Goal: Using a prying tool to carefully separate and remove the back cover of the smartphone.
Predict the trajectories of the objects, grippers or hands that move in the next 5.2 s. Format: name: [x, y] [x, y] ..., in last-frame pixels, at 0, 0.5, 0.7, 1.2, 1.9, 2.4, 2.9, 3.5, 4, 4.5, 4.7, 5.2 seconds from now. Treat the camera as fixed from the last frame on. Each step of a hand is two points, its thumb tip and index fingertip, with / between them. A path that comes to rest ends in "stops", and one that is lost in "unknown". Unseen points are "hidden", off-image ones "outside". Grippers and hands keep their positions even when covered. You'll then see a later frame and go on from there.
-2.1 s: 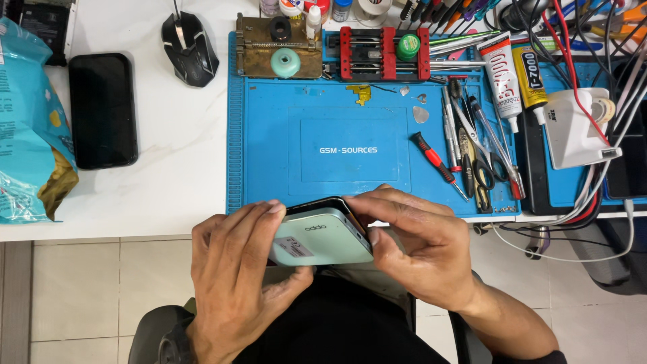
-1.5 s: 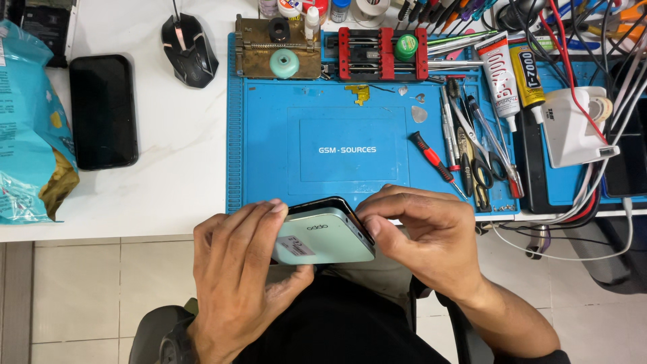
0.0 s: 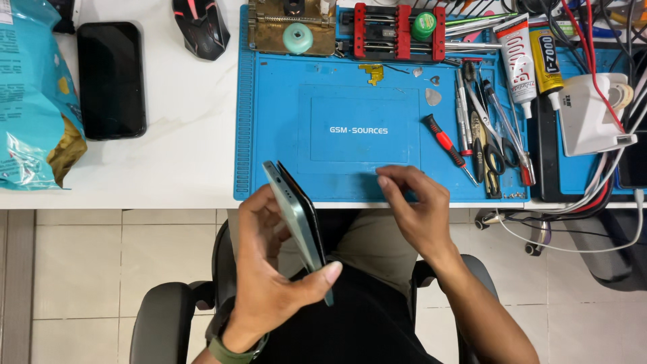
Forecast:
mint green Oppo smartphone: [301, 231] [328, 257] [343, 286] [338, 286] [320, 305] [313, 302] [303, 298] [297, 296] [294, 293] [286, 292] [292, 292] [283, 293]
left hand: [335, 262]/[283, 188] [360, 292]/[300, 200] [357, 303]/[328, 259] [368, 321]/[319, 235] [326, 277]/[307, 251] [292, 275]/[293, 250] [274, 267]/[276, 250] [264, 267]/[258, 249] [265, 265]/[256, 249] [250, 259]/[243, 251] [258, 259]/[249, 250] [247, 265]/[239, 255]
right hand: [383, 180]/[379, 174] [379, 217]/[360, 211] [395, 250]/[380, 255] [380, 257]/[364, 257] [351, 257]/[344, 256] [339, 248]/[331, 255] [331, 258]/[319, 257] [324, 269]/[314, 263] [305, 241]/[301, 252] [335, 304]/[320, 297] [321, 273]/[314, 276] [305, 272]/[297, 272]

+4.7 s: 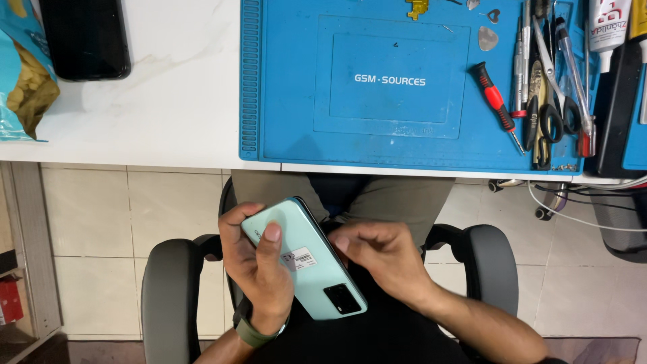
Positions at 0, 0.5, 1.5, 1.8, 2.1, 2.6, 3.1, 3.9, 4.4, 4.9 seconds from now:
mint green Oppo smartphone: [305, 259] [297, 260] [288, 260] [283, 261] [284, 261] [285, 261] [285, 261] [285, 260] [282, 262] [279, 263]
left hand: [270, 224]/[259, 212] [257, 230]/[248, 218] [250, 224]/[236, 220] [242, 228]/[229, 223] [243, 228]/[230, 222] [244, 229]/[229, 224] [242, 230]/[229, 225] [241, 226]/[231, 224] [236, 232]/[225, 226] [230, 232]/[221, 228]
right hand: [337, 240]/[329, 241] [321, 238]/[311, 237] [334, 271]/[324, 270] [344, 283]/[330, 282] [347, 285]/[332, 282] [351, 284]/[331, 285] [344, 281]/[332, 280] [417, 189]/[405, 201] [346, 284]/[338, 293] [353, 283]/[328, 265]

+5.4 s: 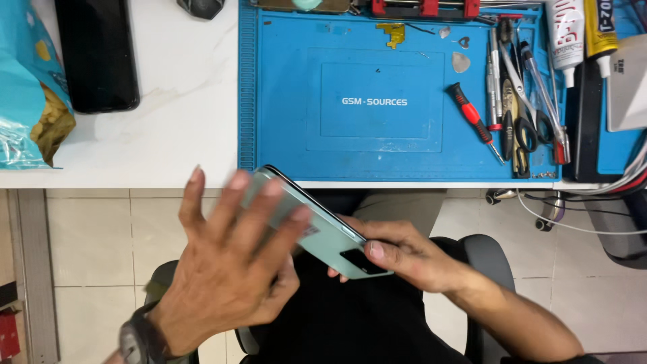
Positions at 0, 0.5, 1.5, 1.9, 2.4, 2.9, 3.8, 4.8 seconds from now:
mint green Oppo smartphone: [316, 227] [323, 217] [331, 221] [328, 222] [327, 229] [327, 231] [338, 230] [343, 229]
left hand: [291, 255]/[305, 207] [338, 214]/[348, 196] [340, 224]/[366, 202] [331, 222]/[358, 202] [326, 216]/[338, 198] [341, 238]/[325, 201] [352, 234]/[322, 197] [353, 234]/[318, 198]
right hand: [369, 250]/[325, 225] [374, 223]/[340, 205] [390, 205]/[375, 230] [392, 215]/[381, 227] [416, 224]/[390, 218] [417, 209]/[398, 197] [419, 205]/[399, 188] [416, 192]/[392, 188]

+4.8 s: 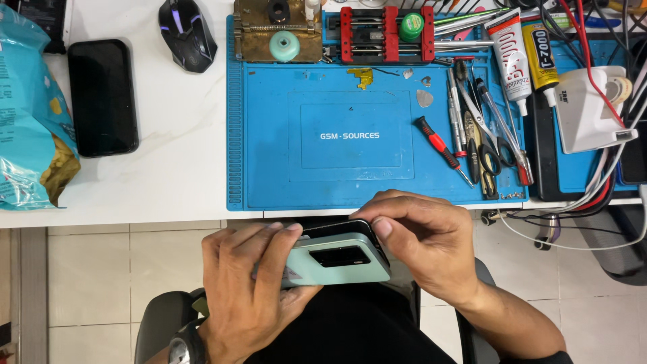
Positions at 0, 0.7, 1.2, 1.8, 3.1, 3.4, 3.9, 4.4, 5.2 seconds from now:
mint green Oppo smartphone: [315, 256] [315, 256] [316, 257] [317, 250] [326, 271] [320, 265] [316, 257] [316, 229] [316, 222]
left hand: [328, 260]/[292, 228] [330, 256]/[295, 228] [327, 251]/[296, 227] [332, 250]/[292, 221] [311, 256]/[292, 236] [331, 246]/[286, 232] [340, 248]/[281, 227] [351, 256]/[285, 205] [345, 242]/[274, 205]
right hand: [376, 220]/[358, 216] [378, 224]/[361, 214] [379, 225]/[360, 212] [375, 221]/[356, 206] [403, 254]/[390, 247] [396, 261]/[385, 246] [390, 247]/[378, 235] [396, 227]/[384, 227] [374, 222]/[377, 205]

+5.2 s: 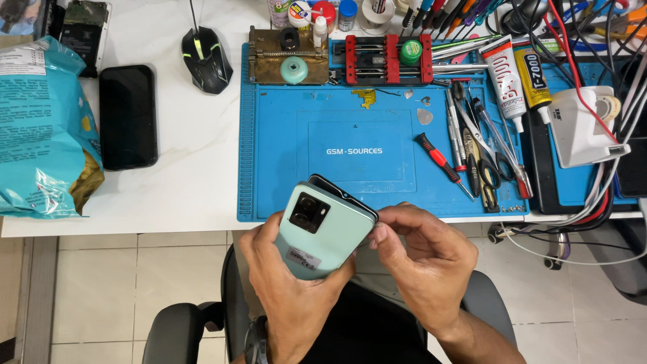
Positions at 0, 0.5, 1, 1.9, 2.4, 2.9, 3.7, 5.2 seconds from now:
mint green Oppo smartphone: [321, 231] [324, 229] [335, 237] [341, 246] [343, 249] [336, 244] [333, 246] [344, 241]
left hand: [349, 251]/[282, 215] [342, 246]/[283, 213] [377, 257]/[294, 223] [386, 268]/[300, 238] [386, 272]/[299, 242] [375, 267]/[294, 232] [351, 273]/[300, 229] [366, 286]/[310, 224]
right hand: [377, 230]/[379, 214] [384, 218]/[381, 214] [397, 222]/[392, 216] [401, 233]/[388, 227] [405, 239]/[389, 232] [400, 236]/[395, 223] [391, 249]/[401, 240] [407, 240]/[399, 241]

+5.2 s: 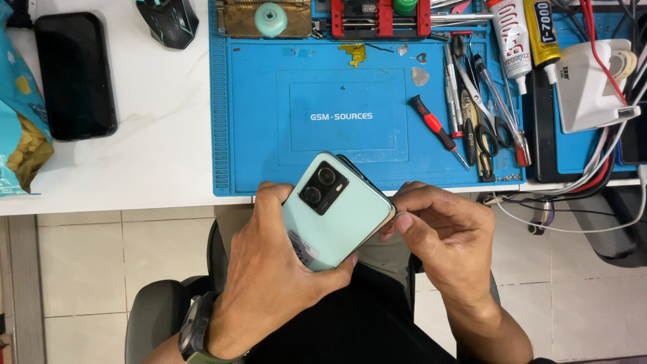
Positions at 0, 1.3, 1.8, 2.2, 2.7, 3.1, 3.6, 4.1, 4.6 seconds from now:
left hand: [353, 262]/[292, 198] [345, 252]/[287, 195] [343, 249]/[286, 192] [337, 248]/[288, 195] [336, 251]/[285, 196] [334, 253]/[288, 198] [334, 256]/[290, 198] [335, 241]/[286, 196] [341, 223]/[297, 203]

